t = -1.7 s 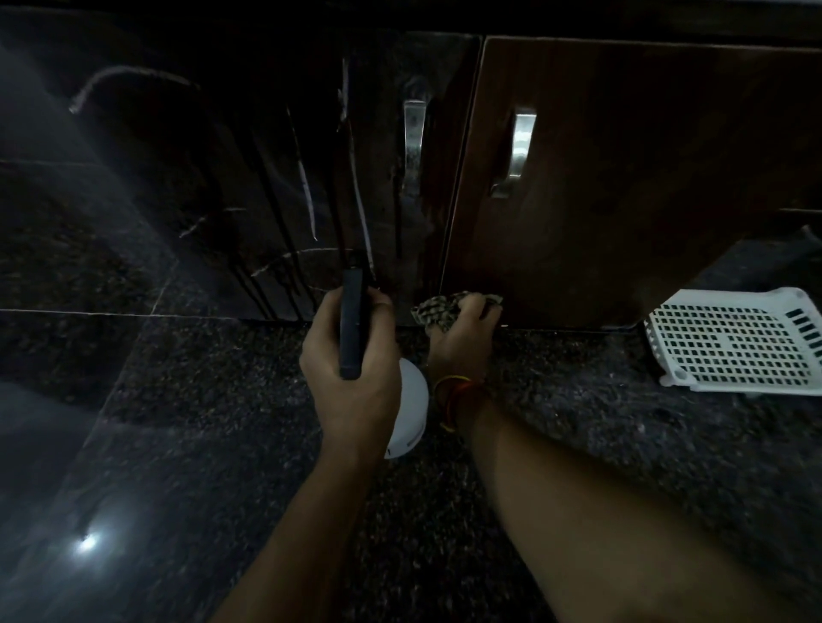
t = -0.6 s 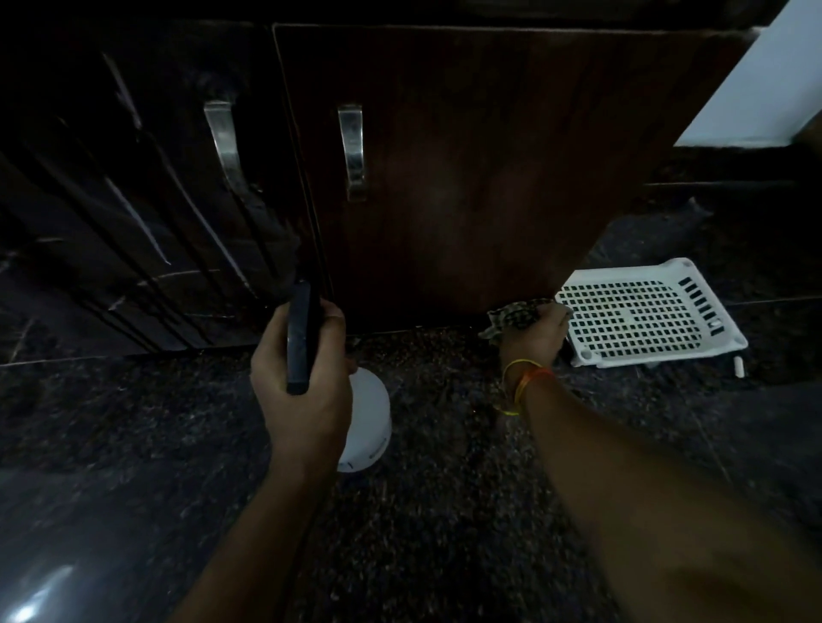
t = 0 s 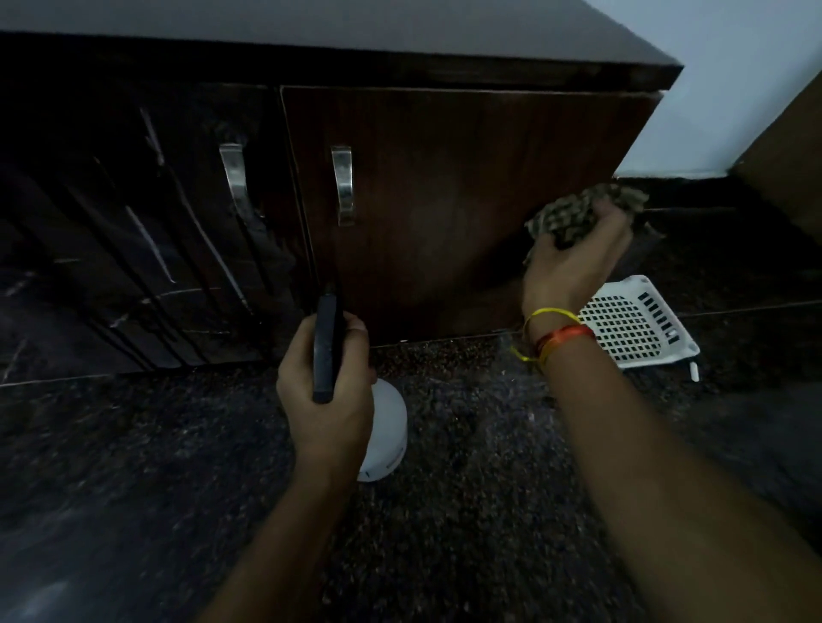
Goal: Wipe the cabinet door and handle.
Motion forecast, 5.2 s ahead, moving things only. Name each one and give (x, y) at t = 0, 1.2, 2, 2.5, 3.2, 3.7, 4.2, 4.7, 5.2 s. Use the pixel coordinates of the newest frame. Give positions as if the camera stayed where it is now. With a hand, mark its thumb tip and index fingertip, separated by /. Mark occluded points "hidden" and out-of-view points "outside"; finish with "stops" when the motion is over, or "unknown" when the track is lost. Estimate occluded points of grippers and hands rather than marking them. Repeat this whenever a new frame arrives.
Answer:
white spray bottle with black trigger head: (360, 392) (186, 394) (68, 409) (71, 408) (82, 388) (79, 394) (33, 392) outside outside
checkered rag: (578, 216) (278, 218) (179, 115) (224, 245) (166, 185) (268, 257) (236, 100) (70, 102) (52, 133)
left hand: (351, 322)/(362, 336) (183, 294)/(196, 314) (37, 284)/(79, 308) (47, 289)/(83, 315) (47, 278)/(78, 315) (52, 286)/(82, 317) (5, 284)/(41, 315) outside outside
right hand: (548, 237)/(589, 206) (274, 232)/(305, 196) (174, 161)/(152, 121) (235, 293)/(224, 273) (173, 224)/(164, 197) (266, 285)/(269, 268) (221, 146)/(233, 98) (96, 168)/(70, 115) (89, 205)/(57, 152)

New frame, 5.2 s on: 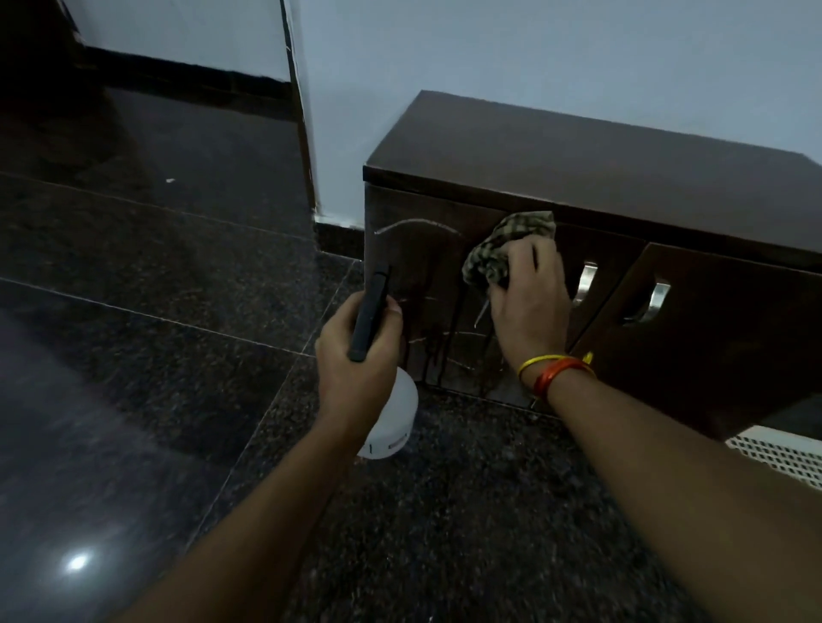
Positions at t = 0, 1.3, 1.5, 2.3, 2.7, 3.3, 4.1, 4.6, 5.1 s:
white spray bottle with black trigger head: (383, 369) (345, 333) (339, 338) (315, 344) (309, 345) (306, 347) (315, 374) (328, 376) (332, 372)
checkered rag: (506, 245) (467, 244) (445, 236) (399, 234) (384, 194) (385, 238) (379, 323) (375, 335) (404, 367)
left hand: (393, 302)/(396, 320) (358, 273)/(359, 295) (352, 277)/(354, 297) (331, 286)/(333, 305) (321, 286)/(321, 304) (314, 292)/(315, 310) (324, 323)/(326, 339) (336, 332)/(342, 338) (339, 327)/(344, 338)
right hand: (500, 284)/(506, 256) (446, 274)/(457, 250) (429, 259)/(438, 236) (393, 262)/(387, 236) (380, 221)/(373, 187) (384, 264)/(376, 232) (373, 349)/(366, 326) (372, 358)/(366, 341) (400, 387)/(401, 379)

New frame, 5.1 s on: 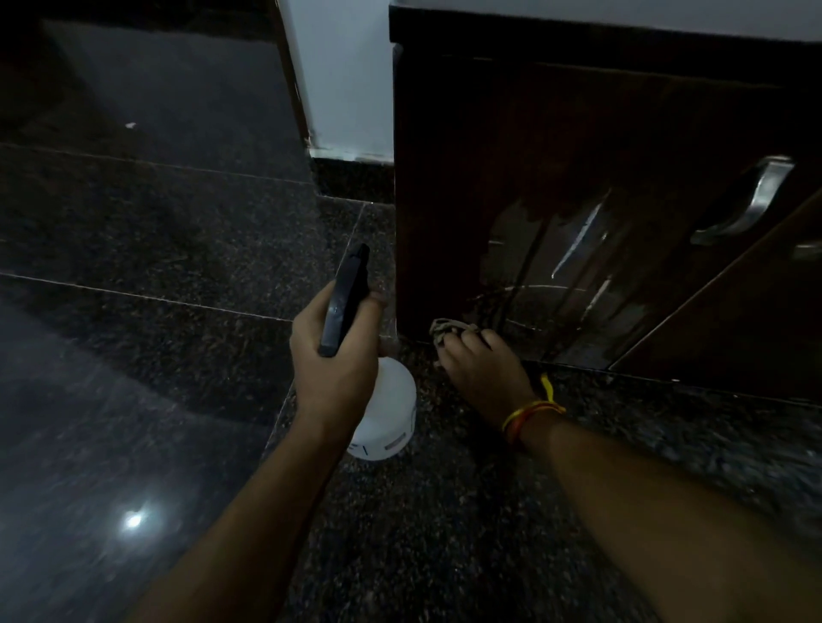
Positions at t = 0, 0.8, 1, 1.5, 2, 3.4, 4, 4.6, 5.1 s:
white spray bottle with black trigger head: (367, 360) (417, 359) (421, 356) (429, 366) (446, 365) (484, 379) (489, 383) (467, 384) (455, 379)
checkered rag: (450, 331) (498, 291) (506, 244) (514, 273) (590, 226) (595, 342) (619, 343) (488, 347) (519, 339)
left hand: (370, 294)/(379, 309) (428, 289)/(438, 299) (432, 284)/(444, 295) (441, 292)/(449, 305) (459, 291)/(465, 307) (499, 310)/(505, 311) (504, 313)/(508, 322) (482, 314)/(485, 327) (473, 309)/(478, 319)
right hand: (447, 358)/(446, 346) (499, 322)/(493, 291) (508, 279)/(505, 239) (506, 308)/(511, 271) (569, 263)/(592, 216) (600, 353)/(616, 339) (624, 358)/(643, 344) (507, 329)/(516, 338) (523, 333)/(548, 338)

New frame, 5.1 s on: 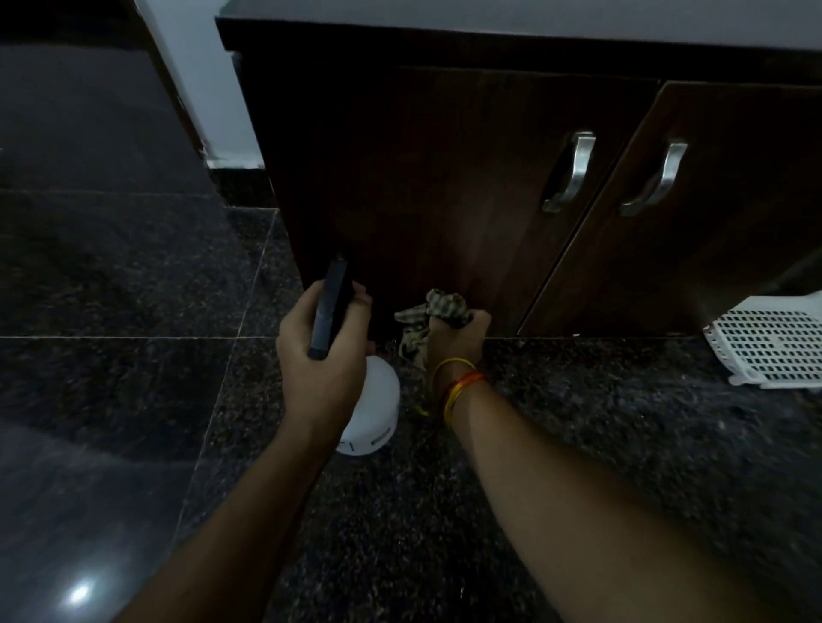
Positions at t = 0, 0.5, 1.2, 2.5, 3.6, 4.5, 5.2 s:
white spray bottle with black trigger head: (353, 361) (351, 351) (384, 337) (410, 337) (426, 343) (343, 353) (315, 344)
checkered rag: (430, 319) (458, 244) (491, 196) (549, 164) (591, 207) (393, 327) (480, 282)
left hand: (359, 293)/(367, 302) (357, 282)/(363, 291) (389, 267)/(401, 269) (418, 263)/(431, 265) (434, 275)/(447, 277) (344, 289)/(351, 300) (313, 276)/(322, 296)
right hand: (433, 313)/(455, 314) (459, 255)/(485, 240) (492, 252)/(487, 199) (532, 211)/(560, 151) (587, 244)/(608, 201) (423, 331)/(410, 328) (482, 274)/(504, 269)

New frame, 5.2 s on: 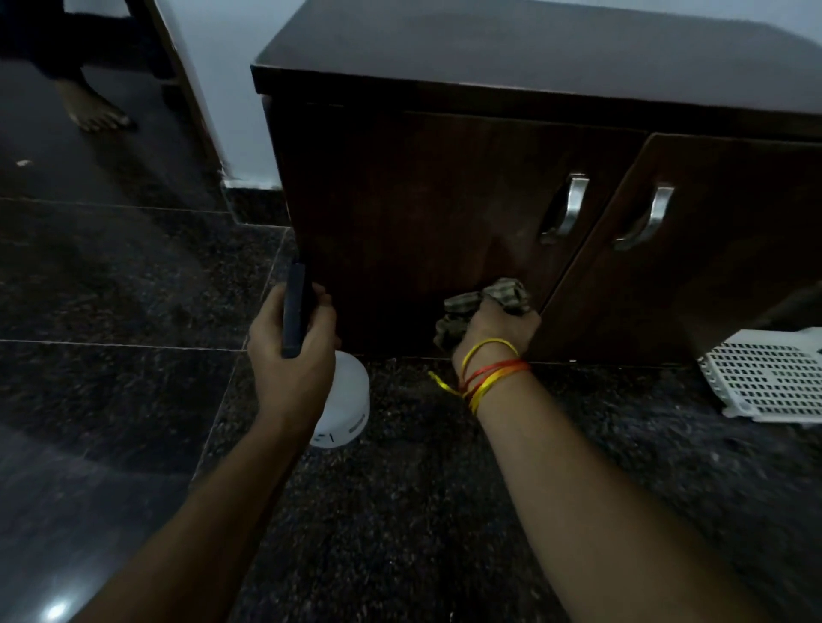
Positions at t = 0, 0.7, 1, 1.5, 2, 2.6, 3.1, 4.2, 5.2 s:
white spray bottle with black trigger head: (321, 360) (437, 369) (448, 371) (476, 369) (533, 364) (607, 353) (635, 358) (492, 354) (369, 322)
checkered rag: (480, 306) (665, 205) (596, 299) (582, 336) (718, 250) (743, 177) outside (570, 90) (478, 107)
left hand: (323, 295)/(330, 314) (448, 306)/(454, 309) (458, 308)/(465, 309) (487, 318)/(490, 321) (551, 306)/(555, 302) (642, 286)/(640, 279) (666, 296)/(674, 292) (513, 266)/(522, 269) (366, 242)/(374, 247)
right hand: (483, 299)/(504, 295) (632, 234)/(670, 205) (582, 320)/(605, 291) (581, 345)/(601, 327) (690, 265)/(732, 237) (728, 204)/(749, 168) outside (544, 153)/(556, 98) (495, 156)/(481, 121)

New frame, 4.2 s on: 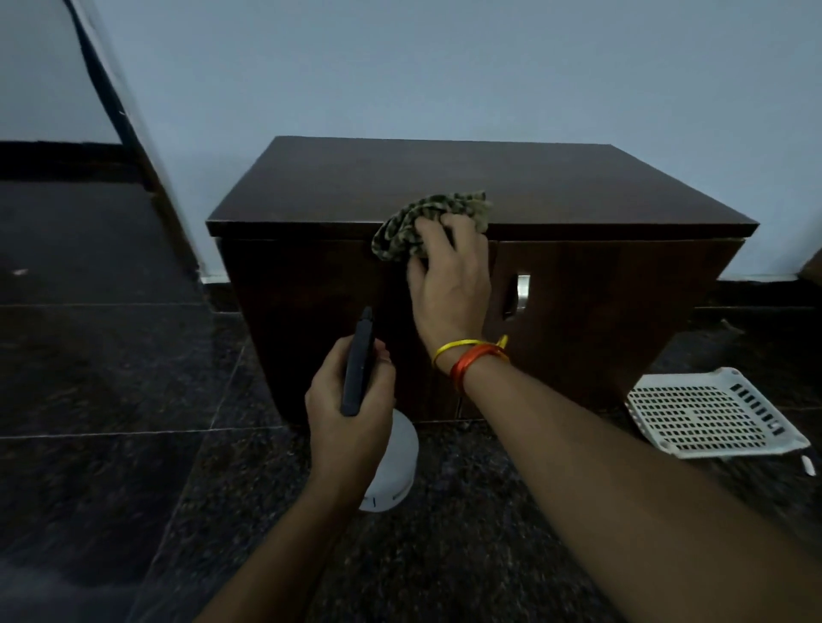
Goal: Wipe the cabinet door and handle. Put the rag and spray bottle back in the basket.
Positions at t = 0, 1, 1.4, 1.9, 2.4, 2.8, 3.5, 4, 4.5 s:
white spray bottle with black trigger head: (375, 415) (290, 398) (376, 394) (454, 404) (508, 418) (528, 428) (698, 389) (728, 361) (703, 381)
checkered rag: (426, 222) (367, 236) (541, 236) (677, 253) (616, 331) (584, 367) (750, 379) (773, 374) (735, 397)
left hand: (388, 348)/(393, 349) (285, 336)/(293, 339) (378, 336)/(385, 333) (467, 354)/(470, 351) (512, 371)/(522, 365) (531, 382)/(543, 375) (722, 348)/(701, 329) (758, 327)/(732, 315) (731, 348)/(687, 334)
right hand: (418, 262)/(418, 227) (383, 267)/(371, 243) (550, 264)/(548, 227) (684, 272)/(693, 238) (620, 341)/(638, 323) (592, 365)/(601, 356) (743, 361)/(753, 350) (783, 360)/(781, 353) (746, 385)/(736, 384)

